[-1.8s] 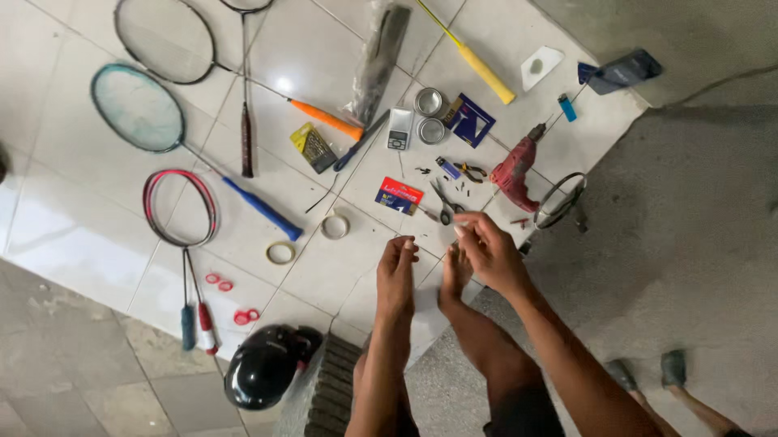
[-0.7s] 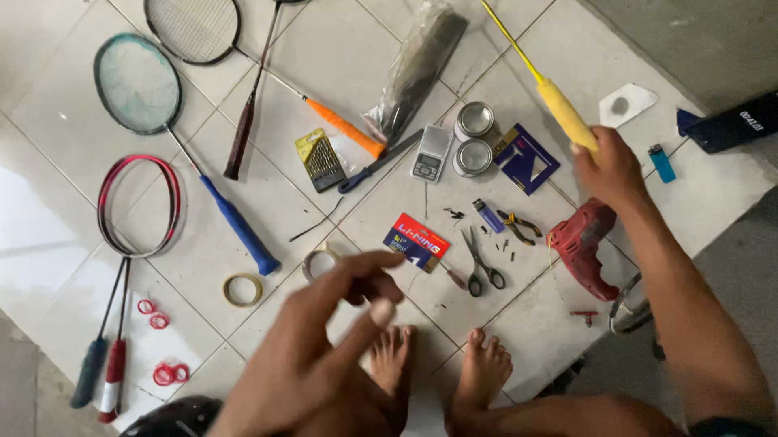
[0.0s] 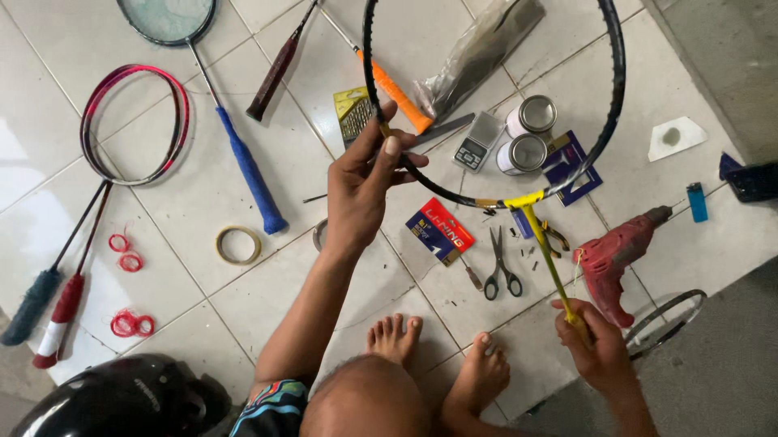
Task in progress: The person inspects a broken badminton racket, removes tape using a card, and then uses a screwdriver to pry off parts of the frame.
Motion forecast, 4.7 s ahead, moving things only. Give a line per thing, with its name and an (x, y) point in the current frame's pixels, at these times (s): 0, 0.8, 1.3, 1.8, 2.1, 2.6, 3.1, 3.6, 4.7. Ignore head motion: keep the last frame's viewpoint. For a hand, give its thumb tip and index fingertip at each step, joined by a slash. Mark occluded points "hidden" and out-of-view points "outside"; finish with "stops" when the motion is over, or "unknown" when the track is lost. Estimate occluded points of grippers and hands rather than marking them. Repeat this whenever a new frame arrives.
yellow and black unstrung badminton racket: (525, 204) (602, 212) (591, 287) (543, 324) (488, 285) (362, 288) (378, 280) (418, 294) (350, 272)
small piece of orange-brown tape: (384, 129) (417, 162) (338, 278) (266, 353) (238, 298) (105, 371) (216, 328) (271, 330) hidden
left hand: (392, 143)/(392, 106) (406, 174)/(420, 144) (302, 269)/(342, 251) (218, 339)/(259, 321) (200, 300)/(225, 258) (86, 391)/(85, 330) (147, 357)/(148, 305) (190, 335)/(149, 298) (152, 305)/(120, 269)
right hand: (562, 321)/(553, 307) (645, 304)/(624, 318) (656, 369)/(629, 373) (649, 402)/(622, 394) (580, 397)/(565, 378) (446, 368)/(430, 350) (426, 319)/(414, 305) (468, 313)/(460, 308) (519, 366)/(522, 369)

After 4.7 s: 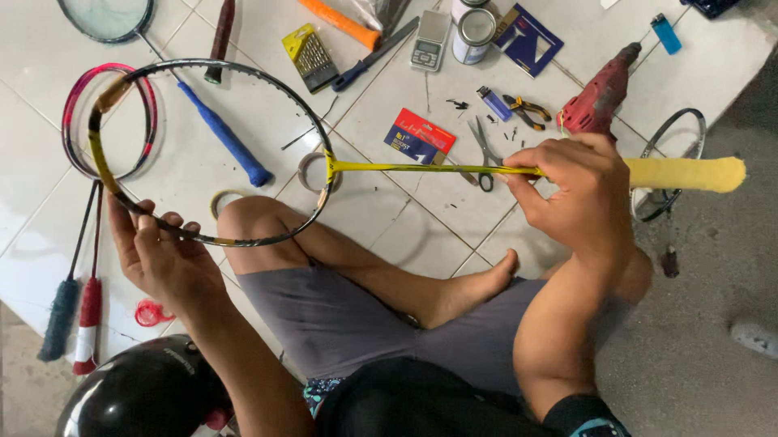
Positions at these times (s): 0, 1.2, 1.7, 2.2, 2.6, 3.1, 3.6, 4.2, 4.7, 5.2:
yellow and black unstrung badminton racket: (336, 166) (315, 150) (312, 161) (325, 163) (349, 152) (351, 181) (355, 182) (338, 207) (267, 179) (264, 158)
small piece of orange-brown tape: hidden (200, 86) (137, 64) (157, 55) (224, 36) (289, 203) (298, 211) (284, 211) (237, 146) (247, 137)
left hand: (150, 219)/(112, 193) (286, 205)/(243, 174) (300, 204)/(299, 184) (301, 206)/(304, 184) (220, 217)/(211, 192) (153, 235)/(121, 205) (158, 244)/(122, 212) (163, 208)/(124, 205) (163, 92)/(118, 73) (206, 84)/(164, 80)
right hand: (512, 170)/(512, 166) (511, 148)/(512, 160) (498, 138)/(495, 158) (456, 156)/(471, 151) (466, 147)/(476, 148) (469, 154)/(486, 141) (471, 152)/(488, 141) (449, 207)/(458, 202) (315, 166)/(311, 153) (258, 135)/(253, 136)

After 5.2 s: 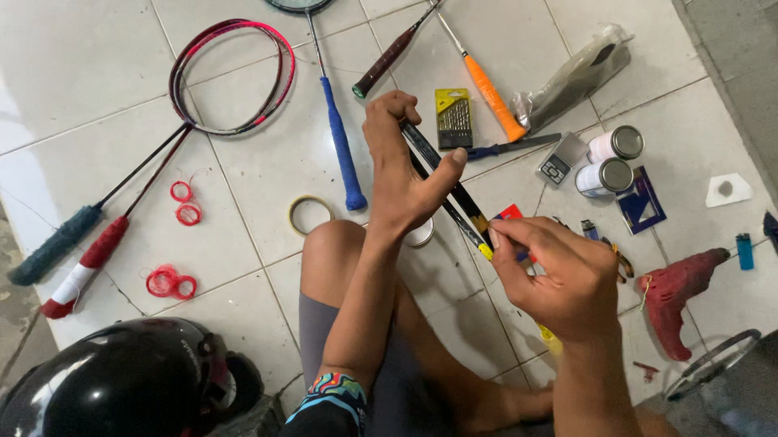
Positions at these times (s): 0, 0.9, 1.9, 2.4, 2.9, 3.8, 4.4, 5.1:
yellow and black unstrung badminton racket: (486, 251) (485, 250) (487, 255) (491, 256) (490, 257) (492, 257) (483, 227) (485, 228)
small piece of orange-brown tape: (480, 223) (485, 230) (492, 237) (496, 237) (497, 236) (498, 238) (497, 244) (498, 248)
left hand: (463, 153)/(416, 124) (462, 160)/(426, 129) (470, 161)/(431, 131) (473, 163)/(434, 134) (473, 163)/(434, 135) (472, 161)/(435, 137) (474, 167)/(438, 137) (476, 169)/(442, 140)
right hand: (494, 227)/(491, 228) (508, 233)/(496, 228) (513, 239)/(508, 235) (521, 240)/(515, 239) (521, 240)/(515, 239) (517, 252)/(505, 233) (507, 257)/(501, 245) (512, 254)/(502, 260)

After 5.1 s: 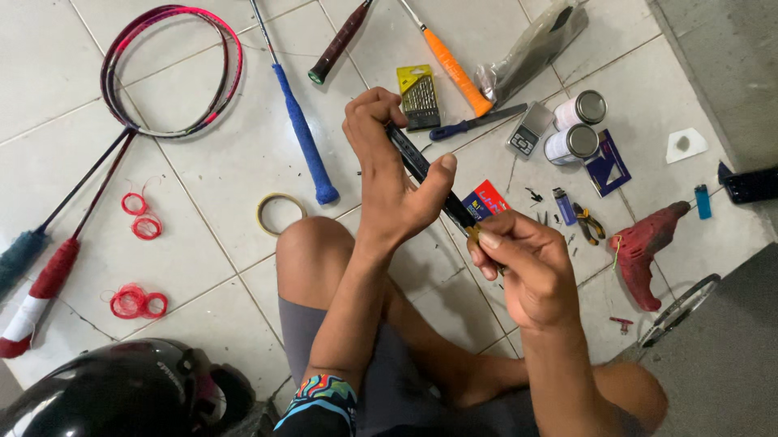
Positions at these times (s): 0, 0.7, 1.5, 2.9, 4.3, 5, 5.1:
yellow and black unstrung badminton racket: (459, 215) (462, 214) (469, 218) (538, 282) (535, 253) (484, 208) (480, 206)
small piece of orange-brown tape: (474, 232) (476, 233) (483, 237) (427, 237) (449, 235) (450, 248) (452, 246)
left hand: (443, 154)/(405, 126) (450, 158)/(411, 127) (455, 161)/(419, 126) (436, 194)/(398, 153) (448, 163)/(404, 131) (438, 146)/(395, 141) (437, 147)/(396, 141)
right hand: (488, 237)/(479, 244) (492, 238)/(484, 239) (503, 225)/(495, 237) (442, 226)/(436, 234) (466, 231)/(453, 205) (462, 242)/(458, 230) (464, 240)/(461, 229)

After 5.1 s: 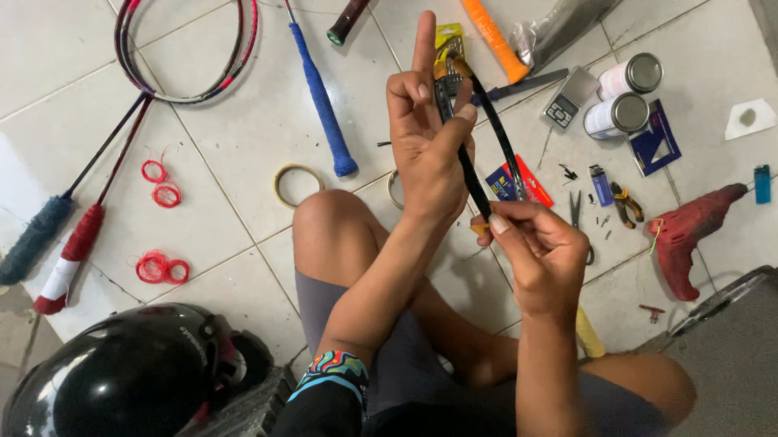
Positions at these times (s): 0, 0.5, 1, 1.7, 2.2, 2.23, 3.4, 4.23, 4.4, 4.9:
yellow and black unstrung badminton racket: (517, 185) (508, 179) (577, 237) (559, 276) (531, 202) (530, 201) (602, 122) (706, 190) (736, 242) (728, 304)
small piece of orange-brown tape: (480, 227) (504, 215) (482, 225) (492, 201) (583, 225) (582, 225) (689, 125) outside (750, 207) (731, 283)
left hand: (472, 116)/(426, 109) (508, 92)/(497, 68) (500, 125)/(455, 106) (432, 144)/(395, 103) (414, 95)/(380, 55) (413, 95)/(380, 54) (537, 162)/(540, 155) (623, 201)/(627, 209) (649, 246)/(649, 252) (657, 303)/(616, 325)
right hand: (495, 221)/(492, 209) (524, 210)/(523, 198) (489, 209)/(479, 218) (505, 191)/(514, 193) (593, 216)/(579, 199) (592, 217)/(577, 202) (651, 159)/(660, 141) (703, 219)/(759, 180) (777, 256)/(725, 221) (770, 319)/(718, 293)

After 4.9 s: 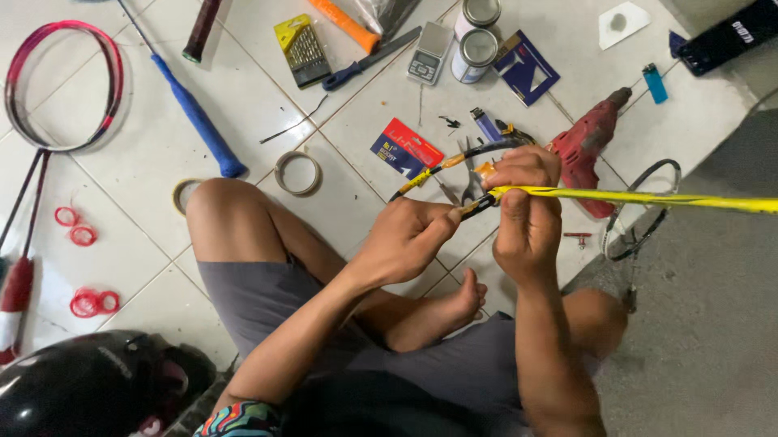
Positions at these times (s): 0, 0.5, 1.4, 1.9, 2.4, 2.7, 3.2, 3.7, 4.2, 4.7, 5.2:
yellow and black unstrung badminton racket: (502, 192) (488, 207) (467, 214) (463, 213) (462, 209) (453, 208) (447, 189) (462, 199) (472, 188) (466, 218) (458, 209)
small piece of orange-brown tape: (485, 170) (469, 192) (447, 207) (441, 205) (442, 201) (440, 172) (452, 166) (475, 175) (480, 163) (480, 194) (461, 172)
left hand: (457, 212)/(428, 243) (458, 223)/(421, 259) (442, 231)/(407, 272) (436, 237)/(404, 272) (433, 245)/(443, 221) (433, 236)/(427, 227) (428, 216)/(426, 213) (423, 208)/(425, 205) (382, 257)/(406, 259) (337, 194)/(355, 190) (377, 220)/(378, 202)
right hand: (513, 192)/(491, 184) (502, 208)/(478, 201) (478, 223)/(457, 211) (468, 220)/(450, 211) (471, 209)/(457, 208) (457, 204)/(442, 203) (466, 187)/(457, 183) (491, 194)/(500, 185) (487, 197)/(504, 155) (487, 204)/(502, 147) (470, 203)/(492, 153)

